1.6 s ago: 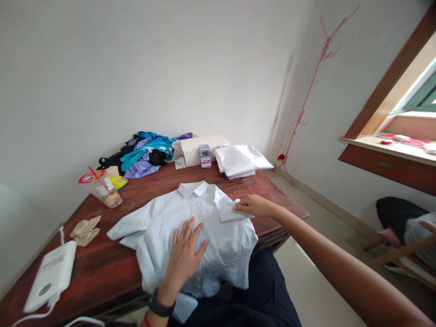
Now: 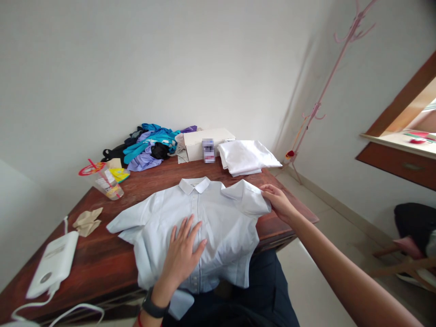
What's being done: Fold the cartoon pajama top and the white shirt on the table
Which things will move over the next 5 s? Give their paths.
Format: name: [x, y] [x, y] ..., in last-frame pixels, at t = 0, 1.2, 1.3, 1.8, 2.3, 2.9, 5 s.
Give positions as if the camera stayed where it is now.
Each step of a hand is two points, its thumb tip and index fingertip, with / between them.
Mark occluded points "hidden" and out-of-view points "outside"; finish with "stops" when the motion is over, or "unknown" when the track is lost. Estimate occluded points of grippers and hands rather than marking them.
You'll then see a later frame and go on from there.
left hand: [202, 239]/[202, 223] [202, 240]/[202, 223] [202, 240]/[202, 223] [200, 243]/[200, 225] [151, 224]/[140, 219] [132, 233]/[125, 240] [140, 219]/[139, 209]
right hand: [260, 193]/[262, 191] [257, 228]/[264, 239] [259, 228]/[270, 242] [243, 191]/[245, 195] [241, 191]/[242, 194] [233, 209]/[232, 199] [231, 217]/[229, 204]

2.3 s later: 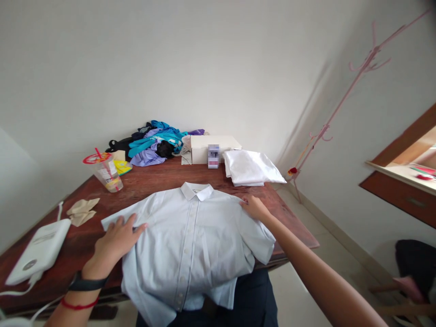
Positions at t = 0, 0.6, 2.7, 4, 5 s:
white short-sleeved collared shirt: [189, 241] [192, 238] [193, 240] [191, 234] [188, 225]
left hand: [145, 223]/[135, 215] [126, 229]/[117, 236] [136, 216]/[137, 206] [189, 187]/[181, 185] [198, 183]/[196, 182]
right hand: [242, 202]/[242, 205] [232, 220]/[232, 209] [229, 228]/[228, 214] [204, 187]/[207, 185] [200, 178]/[197, 179]

